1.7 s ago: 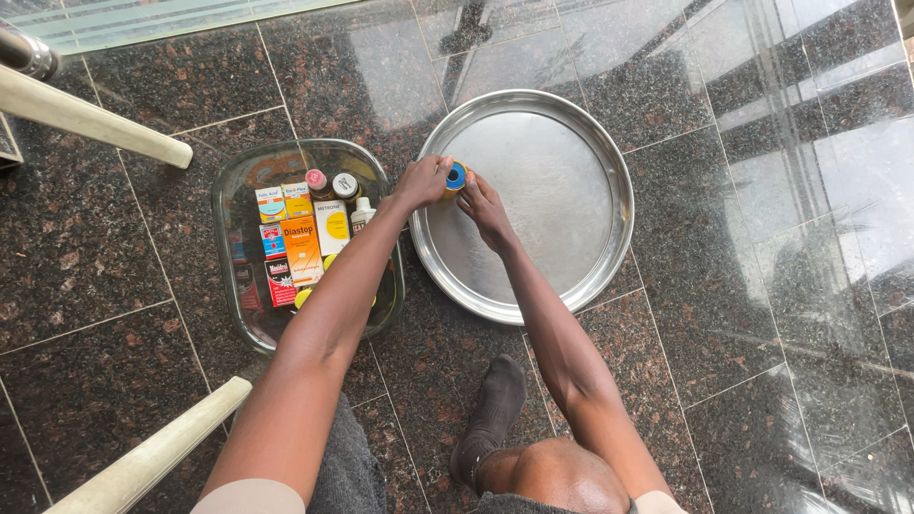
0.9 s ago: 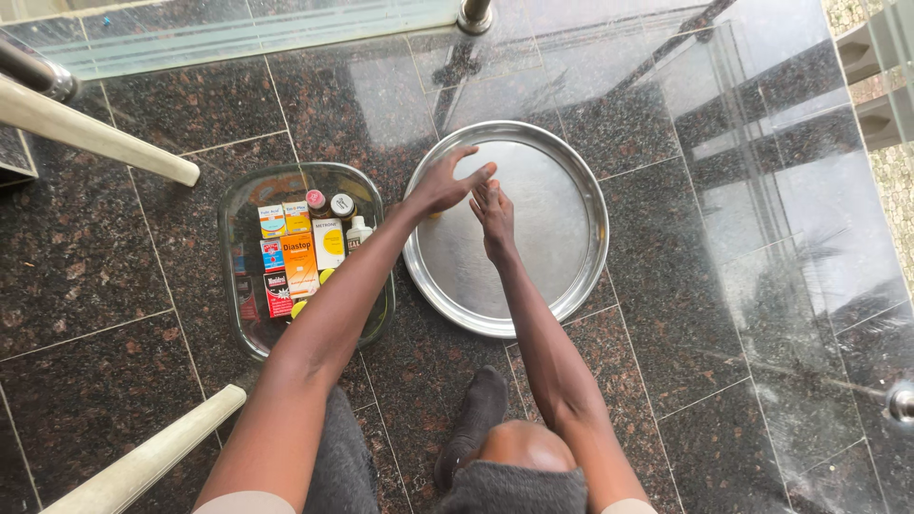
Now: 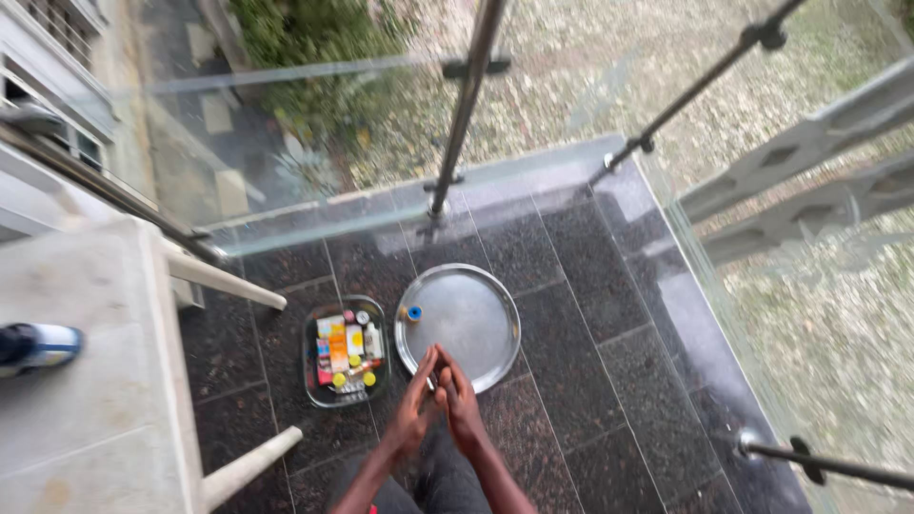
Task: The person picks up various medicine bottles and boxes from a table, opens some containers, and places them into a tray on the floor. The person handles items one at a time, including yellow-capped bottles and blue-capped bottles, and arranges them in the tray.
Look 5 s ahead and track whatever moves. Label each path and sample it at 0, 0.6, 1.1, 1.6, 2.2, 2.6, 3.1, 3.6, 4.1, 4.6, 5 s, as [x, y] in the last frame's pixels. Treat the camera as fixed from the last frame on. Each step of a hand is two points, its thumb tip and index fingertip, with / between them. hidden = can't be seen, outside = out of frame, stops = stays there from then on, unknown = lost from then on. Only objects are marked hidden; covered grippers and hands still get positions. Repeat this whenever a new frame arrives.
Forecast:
left hand: [440, 395]/[429, 349] [405, 435]/[397, 371] outside/[319, 413] outside/[266, 457] outside outside outside outside outside outside outside
right hand: [445, 374]/[439, 345] [423, 434]/[410, 377] [323, 506]/[331, 420] outside/[274, 467] outside outside outside outside outside outside outside

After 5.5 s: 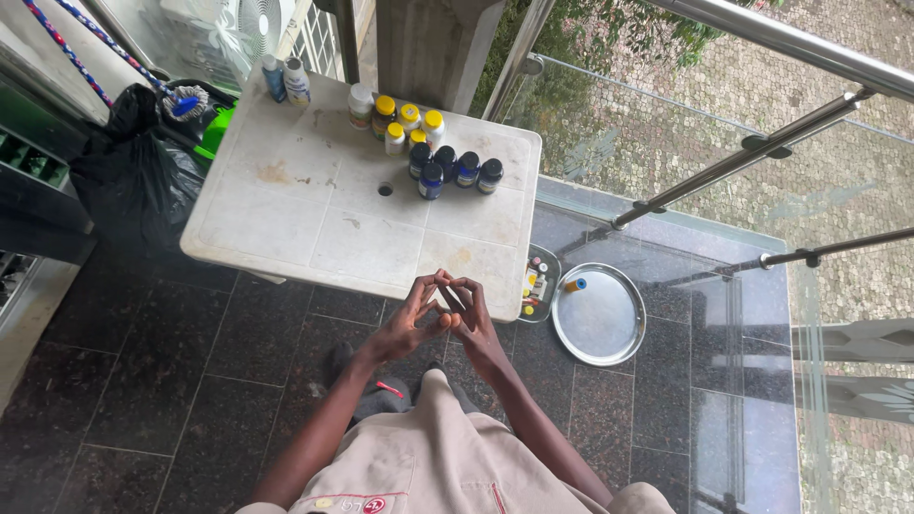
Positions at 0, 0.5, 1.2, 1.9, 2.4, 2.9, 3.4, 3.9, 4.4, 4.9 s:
left hand: [448, 323]/[446, 275] [368, 288]/[371, 240] [325, 259]/[334, 219] [358, 226]/[358, 193] [367, 209]/[369, 182] [371, 169]/[382, 148] [397, 175]/[407, 156] [430, 182]/[425, 183] [436, 180]/[428, 187] [430, 185]/[422, 188]
right hand: [455, 321]/[452, 281] [371, 281]/[379, 244] [324, 250]/[342, 222] [358, 214]/[365, 191] [368, 200]/[377, 184] [370, 153]/[387, 147] [397, 156]/[409, 156] [439, 174]/[447, 178] [442, 183]/[451, 185] [437, 180]/[443, 184]

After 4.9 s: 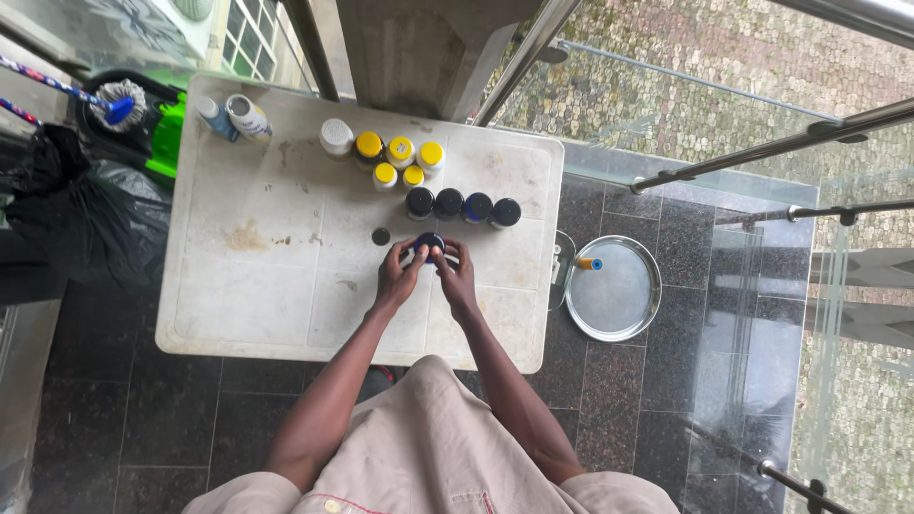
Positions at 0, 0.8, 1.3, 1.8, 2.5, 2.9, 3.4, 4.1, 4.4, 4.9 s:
dark blue bottle with black cap: [428, 248] [387, 322] [417, 345] [477, 369] [498, 404] [481, 400] [460, 410] [531, 432] [563, 441] [575, 453]
left hand: [425, 249]/[414, 240] [380, 335]/[375, 304] [410, 360]/[407, 314] [474, 381]/[469, 336] [504, 433]/[495, 378] [480, 417]/[476, 369] [456, 427]/[455, 383] [520, 445]/[522, 399] [546, 449]/[552, 413] [563, 477]/[567, 435]
right hand: [434, 250]/[441, 242] [392, 328]/[405, 308] [425, 357]/[432, 332] [489, 389]/[494, 356] [525, 412]/[499, 384] [489, 425]/[490, 384] [462, 440]/[472, 398] [537, 461]/[542, 413] [568, 472]/[572, 427] [585, 486]/[583, 436]

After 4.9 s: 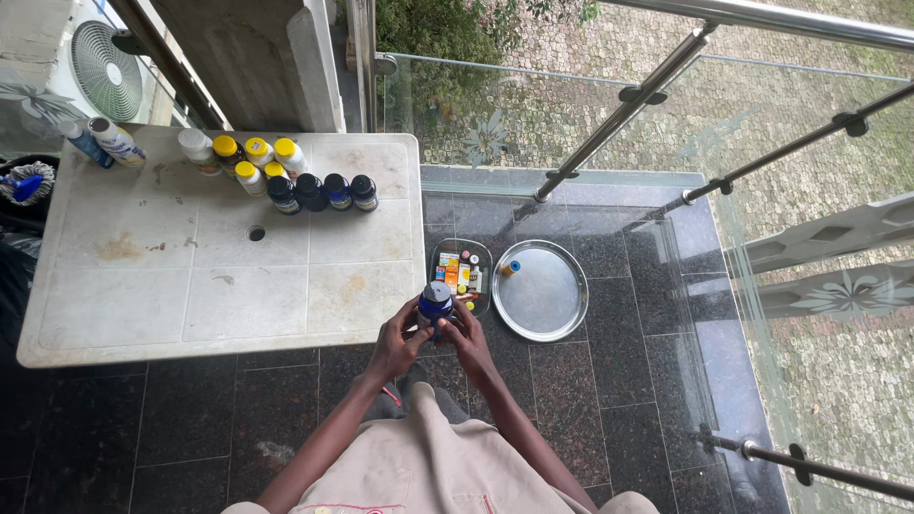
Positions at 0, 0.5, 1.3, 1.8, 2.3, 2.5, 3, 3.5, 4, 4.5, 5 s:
dark blue bottle with black cap: [434, 306] [430, 315] [469, 322] [542, 321] [586, 326] [592, 325] [594, 304] [596, 305] [636, 305] [680, 311] [678, 295]
left hand: [430, 330]/[426, 296] [420, 340]/[420, 300] [452, 343]/[458, 308] [519, 338]/[530, 303] [576, 343]/[569, 314] [586, 339]/[575, 312] [582, 325]/[576, 293] [590, 318]/[582, 290] [624, 328]/[619, 294] [655, 333]/[664, 298] [674, 316]/[660, 285]
right hand: [441, 322]/[443, 297] [435, 322]/[435, 301] [471, 331]/[470, 311] [551, 328]/[544, 308] [598, 333]/[584, 316] [602, 331]/[589, 314] [605, 311]/[592, 295] [604, 311]/[590, 296] [651, 311]/[635, 296] [702, 315]/[683, 301] [693, 298]/[675, 288]

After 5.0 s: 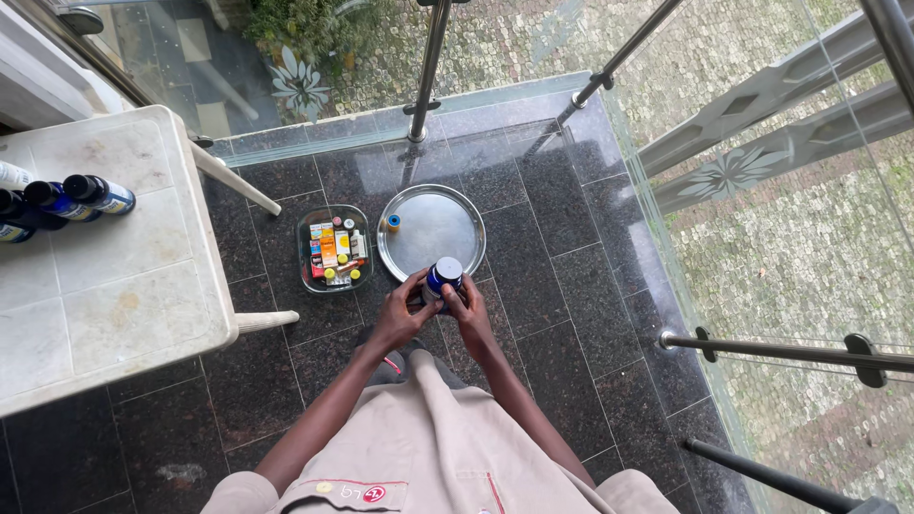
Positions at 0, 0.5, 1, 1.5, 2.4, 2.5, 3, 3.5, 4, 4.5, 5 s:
dark blue bottle with black cap: [443, 280] [425, 244] [422, 212] [434, 167] [397, 186] [396, 193] [397, 211] [398, 214] [399, 216] [389, 231] [389, 231]
left hand: [440, 306]/[430, 268] [427, 269]/[422, 242] [421, 243]/[418, 222] [429, 202]/[427, 194] [409, 219]/[398, 209] [408, 227]/[396, 217] [406, 233]/[396, 230] [404, 231]/[398, 228] [404, 236]/[399, 230] [408, 239]/[396, 243] [406, 244]/[405, 245]
right hand: [445, 287]/[443, 270] [433, 260]/[432, 247] [429, 237]/[430, 227] [433, 217]/[442, 194] [410, 214]/[411, 204] [409, 217]/[409, 209] [408, 228]/[412, 223] [409, 232]/[411, 226] [408, 231]/[410, 226] [418, 229]/[418, 233] [401, 245]/[402, 248]

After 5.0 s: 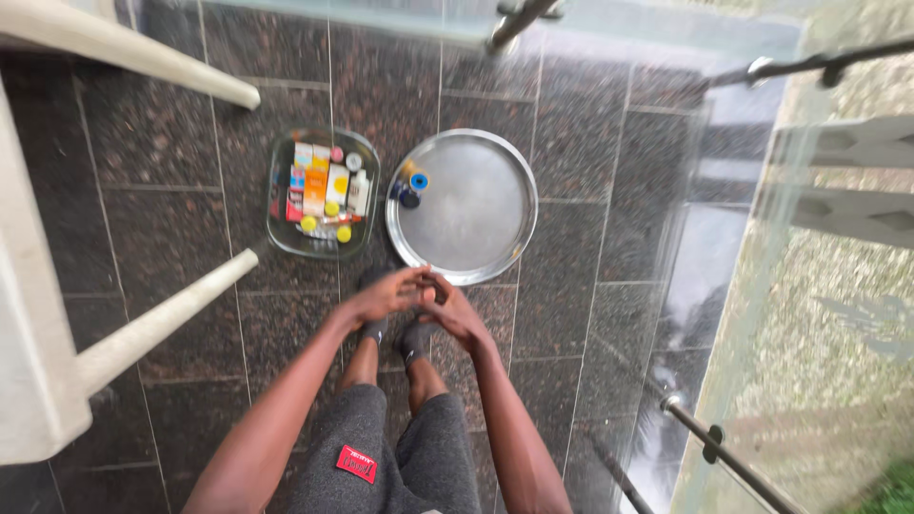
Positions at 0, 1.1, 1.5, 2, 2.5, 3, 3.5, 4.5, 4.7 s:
left hand: [428, 298]/[427, 266] outside/[467, 439] outside/[402, 469] outside outside/[146, 509] outside outside outside outside
right hand: [419, 296]/[420, 274] outside/[483, 505] outside outside outside outside outside outside outside

